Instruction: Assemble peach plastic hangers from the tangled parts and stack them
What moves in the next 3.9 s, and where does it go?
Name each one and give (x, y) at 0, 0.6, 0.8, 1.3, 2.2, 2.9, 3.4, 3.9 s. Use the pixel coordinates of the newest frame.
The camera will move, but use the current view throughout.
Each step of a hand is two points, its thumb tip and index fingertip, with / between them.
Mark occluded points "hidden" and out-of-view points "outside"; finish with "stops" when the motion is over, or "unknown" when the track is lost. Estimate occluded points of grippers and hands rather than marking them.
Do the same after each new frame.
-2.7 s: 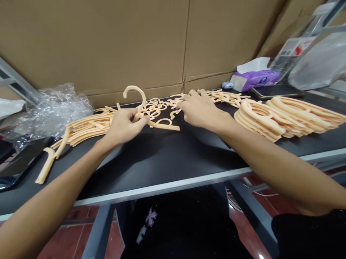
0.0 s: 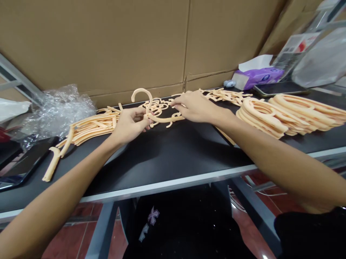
peach plastic hanger with hook: (148, 115) (145, 112) (144, 112) (142, 110) (139, 107) (120, 98) (105, 92) (110, 91)
left hand: (156, 122)/(154, 118) (151, 117)/(152, 113) (151, 119)/(152, 115) (151, 114)/(149, 111) (146, 109)/(143, 114) (129, 101)/(125, 105) (116, 93)/(113, 97) (122, 93)/(119, 98)
right hand: (177, 105)/(172, 110) (183, 67)/(211, 69) (175, 80)/(194, 81) (162, 122)/(162, 120) (168, 102)/(169, 108) (174, 118)/(169, 121) (157, 117)/(154, 121) (143, 118)/(145, 118)

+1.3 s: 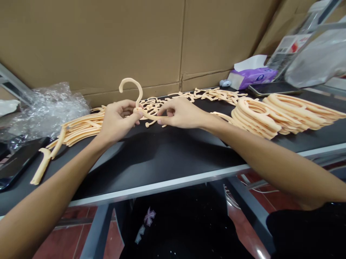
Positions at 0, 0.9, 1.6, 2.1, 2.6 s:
peach plastic hanger with hook: (137, 110) (133, 107) (113, 98) (98, 90) (102, 90)
left hand: (146, 114)/(144, 111) (140, 108)/(138, 114) (123, 101)/(119, 105) (109, 92)/(107, 96) (115, 92)/(112, 97)
right hand: (158, 122)/(157, 120) (164, 101)/(164, 107) (169, 118)/(164, 121) (153, 116)/(150, 121) (139, 118)/(141, 117)

